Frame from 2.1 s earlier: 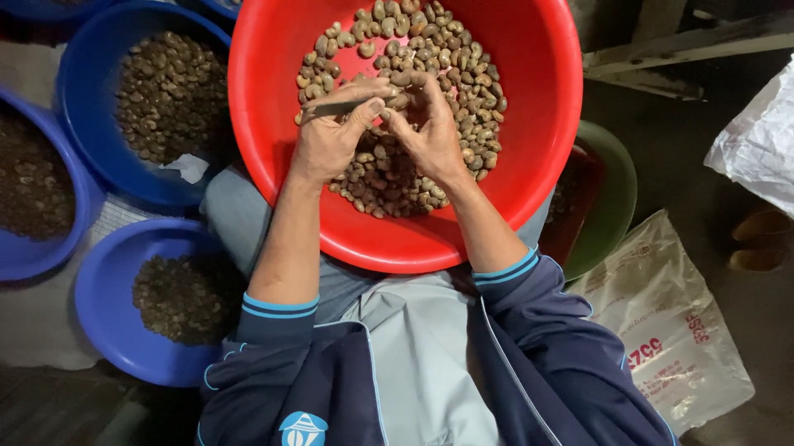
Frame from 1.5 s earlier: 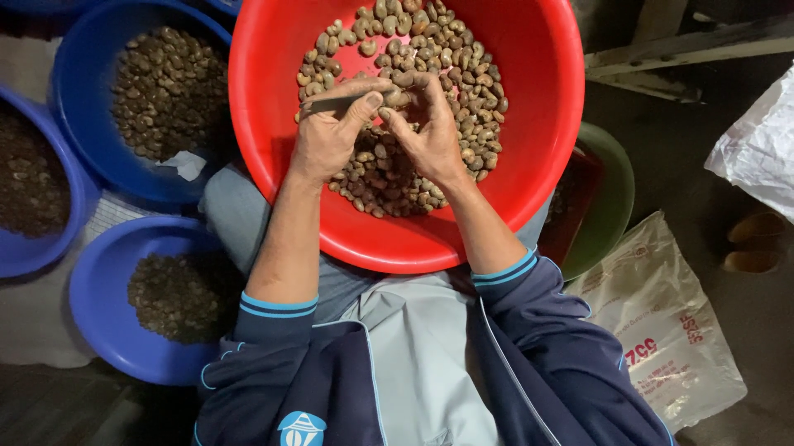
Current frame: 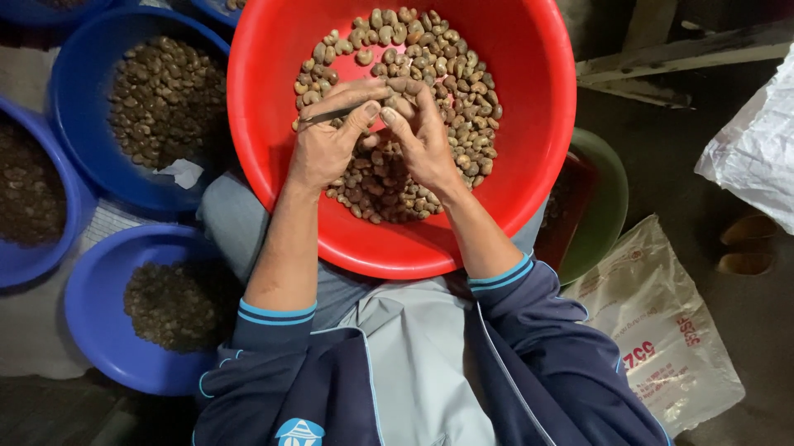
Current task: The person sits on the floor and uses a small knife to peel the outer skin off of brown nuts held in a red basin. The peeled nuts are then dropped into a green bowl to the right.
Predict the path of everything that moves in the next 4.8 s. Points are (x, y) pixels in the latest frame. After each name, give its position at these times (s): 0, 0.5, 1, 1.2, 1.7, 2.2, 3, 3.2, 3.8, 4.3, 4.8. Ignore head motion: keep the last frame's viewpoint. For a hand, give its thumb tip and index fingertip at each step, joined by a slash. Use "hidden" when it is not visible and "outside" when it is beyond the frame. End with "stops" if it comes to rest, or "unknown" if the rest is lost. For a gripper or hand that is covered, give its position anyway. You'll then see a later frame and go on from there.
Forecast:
small dark knife: (339, 113) (339, 116) (340, 116) (334, 113) (327, 111) (330, 111) (325, 107) (325, 109) (326, 97) (330, 98) (339, 105)
brown cashew nut: (388, 104) (391, 106) (391, 105) (390, 100) (391, 97) (390, 97) (386, 99) (387, 100) (606, 153) hidden hidden
left hand: (376, 108)/(384, 94) (381, 112)/(389, 94) (382, 113)/(389, 95) (373, 108)/(377, 83) (370, 107)/(374, 82) (371, 104)/(375, 84) (365, 100)/(371, 83) (367, 104)/(374, 83) (353, 91)/(360, 80) (352, 94)/(357, 78) (358, 100)/(360, 83)
right hand: (385, 112)/(388, 84) (399, 107)/(388, 85) (399, 109)/(396, 85) (395, 109)/(397, 91) (403, 108)/(397, 90) (400, 109)/(397, 87) (392, 114)/(391, 95) (393, 116)/(392, 96) (599, 168)/(615, 157) (590, 189)/(599, 185) (451, 146)/(447, 112)

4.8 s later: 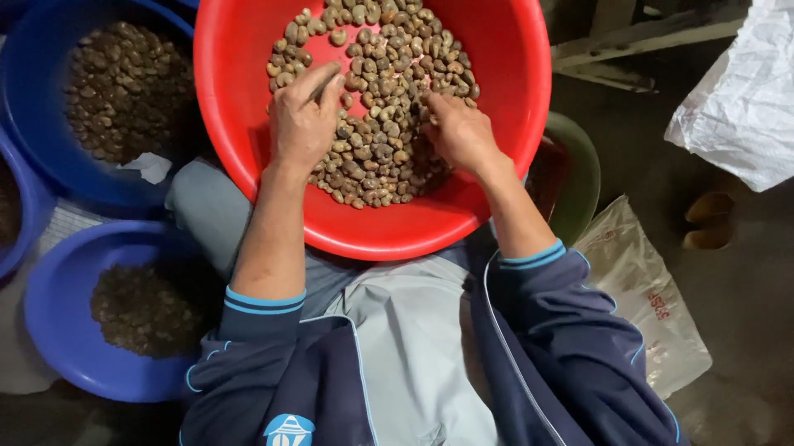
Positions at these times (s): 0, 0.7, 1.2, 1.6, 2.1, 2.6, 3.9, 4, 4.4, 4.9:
left hand: (337, 84)/(338, 67) (353, 82)/(358, 64) (350, 82)/(357, 67) (352, 86)/(361, 72) (356, 87)/(362, 71) (359, 90)/(365, 74) (358, 92)/(364, 75) (361, 94)/(368, 80) stops
right hand: (433, 130)/(427, 96) (379, 80)/(382, 66) (367, 97)/(368, 70) (367, 100)/(372, 70) (367, 98)/(374, 73) (370, 93)/(376, 70) (363, 101)/(372, 75) stops

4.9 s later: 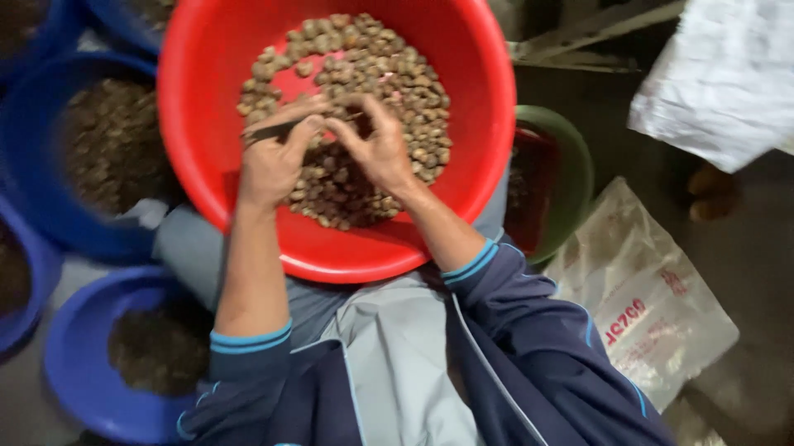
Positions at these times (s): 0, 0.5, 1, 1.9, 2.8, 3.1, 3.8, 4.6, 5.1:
small dark knife: (278, 129) (277, 131) (258, 119) (197, 130) (276, 131) (283, 132) (275, 131) stops
brown cashew nut: (328, 116) (331, 117) (515, 115) hidden hidden hidden hidden hidden hidden
left hand: (319, 117)/(325, 111) (324, 118)/(326, 106) (293, 107)/(295, 97) (221, 104)/(220, 82) (309, 122)/(314, 106) (317, 125)/(321, 107) (309, 123)/(316, 107) (318, 127)/(323, 114) (319, 118)/(324, 106)
right hand: (325, 123)/(339, 102) (335, 123)/(343, 103) (511, 128)/(524, 115) (325, 127)/(315, 113) (344, 118)/(336, 100) (337, 124)/(334, 96) (330, 130)/(328, 104) (330, 127)/(332, 107) (333, 127)/(336, 107)

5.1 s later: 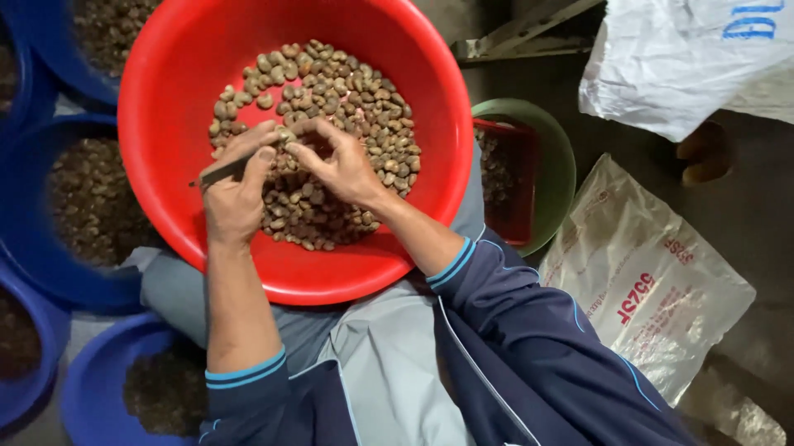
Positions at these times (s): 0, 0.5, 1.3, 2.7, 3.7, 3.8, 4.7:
small dark knife: (231, 168) (228, 171) (238, 167) (231, 170) (218, 166) (207, 166) (167, 187)
brown cashew nut: (284, 136) (282, 140) (285, 144) (284, 146) (326, 127) (399, 107) hidden
left hand: (272, 144)/(275, 132) (270, 149)/(275, 137) (274, 150)/(279, 140) (274, 151)/(277, 141) (255, 144)/(262, 135) (241, 146)/(238, 129) (188, 158)/(184, 142)
right hand: (291, 150)/(292, 130) (288, 154)/(290, 136) (298, 149)/(288, 138) (292, 153)/(285, 138) (324, 141)/(327, 122) (394, 123)/(402, 103) (334, 164)/(323, 151)

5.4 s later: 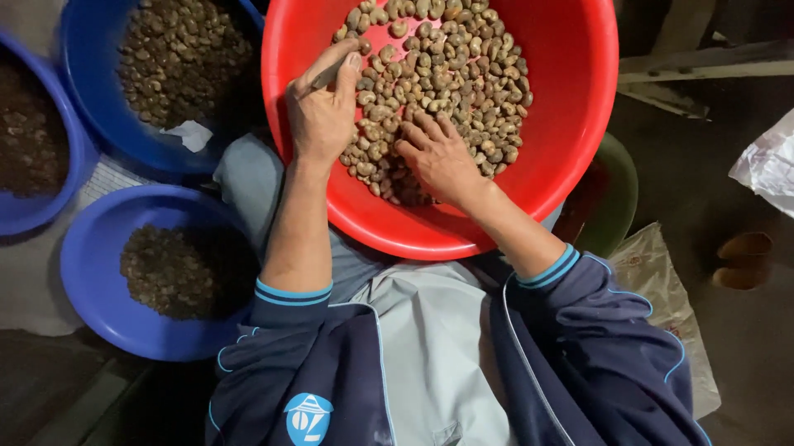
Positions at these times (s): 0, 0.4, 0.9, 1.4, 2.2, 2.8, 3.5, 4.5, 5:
small dark knife: (328, 74) (320, 75) (326, 78) (328, 79) (355, 90) stops
left hand: (353, 61)/(357, 42) (348, 61)/(349, 45) (354, 66)/(357, 50) (356, 67)/(356, 52) (394, 84)/(401, 70) (397, 88)/(408, 79) stops
right hand: (416, 162)/(406, 144) (348, 138)/(341, 121) (343, 144)/(342, 134) (372, 151)/(365, 139) (393, 94)/(401, 61) (405, 92)/(409, 62) (400, 96)/(406, 66) (400, 97)/(406, 70) (405, 93)/(409, 65)

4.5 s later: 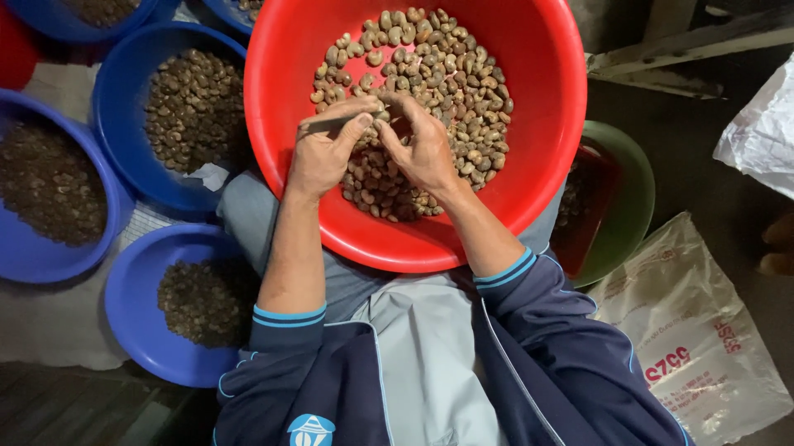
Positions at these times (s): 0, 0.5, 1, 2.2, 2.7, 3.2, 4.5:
small dark knife: (333, 123) (332, 123) (331, 121) (289, 115) (296, 124) (301, 112) (341, 126)
brown cashew nut: (380, 114) (379, 112) (378, 111) (615, 134) hidden hidden hidden
brown cashew nut: hidden hidden hidden hidden hidden (381, 73) (384, 115)
left hand: (369, 113)/(377, 103) (372, 112)/(378, 101) (368, 112)/(375, 100) (320, 98)/(322, 82) (325, 106)/(326, 88) (329, 101)/(329, 82) (376, 120)/(382, 112)
right hand: (375, 120)/(378, 95) (380, 116)/(380, 90) (386, 116)/(378, 94) (625, 134)/(641, 113) (414, 50)/(408, 36) (383, 75)/(384, 68) (374, 128)/(383, 100)

